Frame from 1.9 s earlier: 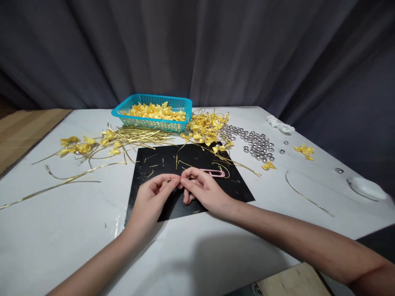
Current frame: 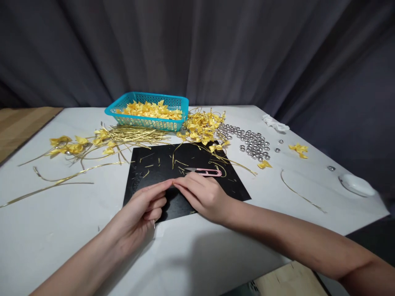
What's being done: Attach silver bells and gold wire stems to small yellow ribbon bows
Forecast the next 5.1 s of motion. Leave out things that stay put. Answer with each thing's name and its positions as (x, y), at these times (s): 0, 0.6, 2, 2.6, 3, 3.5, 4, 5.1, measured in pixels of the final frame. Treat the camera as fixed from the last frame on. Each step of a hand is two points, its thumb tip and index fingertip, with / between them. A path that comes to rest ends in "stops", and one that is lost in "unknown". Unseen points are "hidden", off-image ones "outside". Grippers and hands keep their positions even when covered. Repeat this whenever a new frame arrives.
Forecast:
left hand: (177, 181)/(167, 190) (176, 180)/(174, 185) (178, 183)/(178, 188) (178, 181)/(172, 192) (178, 181)/(179, 186) (177, 180)/(177, 186) (177, 180)/(177, 184) (174, 179)/(173, 184)
right hand: (182, 187)/(172, 185) (183, 185)/(178, 184) (182, 185)/(178, 188) (180, 188)/(174, 189) (181, 184)/(176, 187) (178, 186)/(176, 182) (182, 181)/(179, 187) (184, 172)/(185, 171)

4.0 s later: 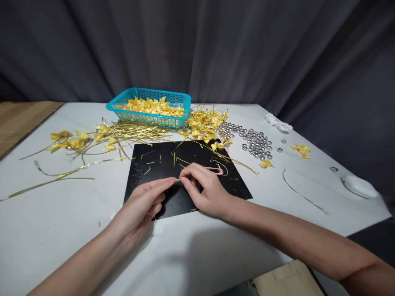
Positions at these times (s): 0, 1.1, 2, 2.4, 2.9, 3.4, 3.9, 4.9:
right hand: (183, 179)/(181, 184) (186, 169)/(187, 169) (186, 169)/(186, 173) (185, 175)/(184, 177) (190, 175)/(191, 178) (186, 173)/(188, 179) (185, 173)/(188, 178) (191, 164)/(194, 169)

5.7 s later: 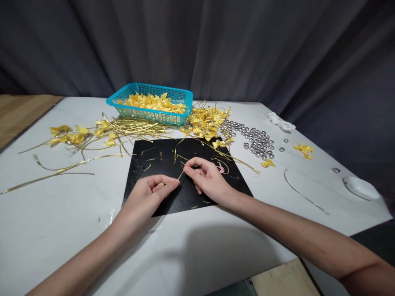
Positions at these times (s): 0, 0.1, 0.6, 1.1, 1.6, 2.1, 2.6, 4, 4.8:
pink thread snips: (218, 169) (218, 169) (218, 169) (218, 169) (218, 169) (201, 163) (195, 155) (195, 171) (190, 175)
left hand: (182, 181)/(180, 189) (183, 186)/(178, 196) (180, 177)/(184, 174) (182, 179)/(182, 188) (181, 180)/(177, 190) stops
right hand: (185, 168)/(186, 172) (183, 175)/(186, 178) (186, 180)/(180, 184) (184, 178)/(180, 182) (193, 166)/(191, 169) (198, 167)/(200, 166) (193, 157)/(193, 155) (188, 161)/(199, 177) (185, 167)/(197, 182)

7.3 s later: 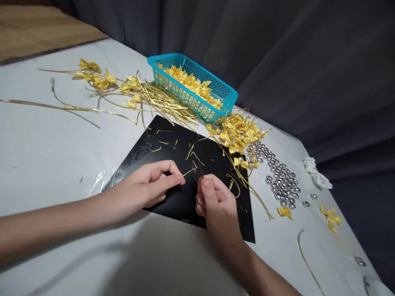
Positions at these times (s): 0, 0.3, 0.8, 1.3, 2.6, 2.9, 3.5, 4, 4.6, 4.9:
pink thread snips: (202, 175) (201, 180) (199, 179) (197, 180) (196, 178) (196, 178) (196, 178) (195, 177) (200, 181) (197, 182)

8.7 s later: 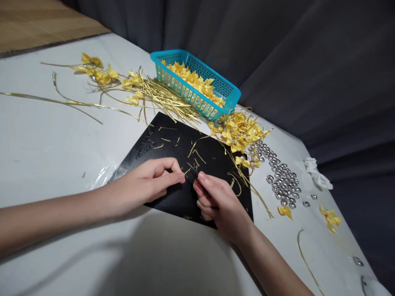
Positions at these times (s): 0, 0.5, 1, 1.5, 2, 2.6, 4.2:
pink thread snips: (198, 178) (194, 177) (194, 177) (205, 169) (211, 169) stops
gold wire twist tie: (187, 172) (186, 173) (186, 173) (187, 173) (187, 187) (189, 168) hidden
left hand: (187, 172)/(176, 183) (188, 175)/(176, 185) (188, 174)/(176, 184) (187, 176)/(177, 185) (193, 182)/(177, 193) (180, 171)/(176, 180) (187, 173)/(185, 170)
right hand: (198, 170)/(205, 194) (193, 173)/(203, 197) (194, 173)/(204, 196) (202, 169)/(209, 187) (190, 189)/(186, 190) (223, 158)/(227, 167) unknown

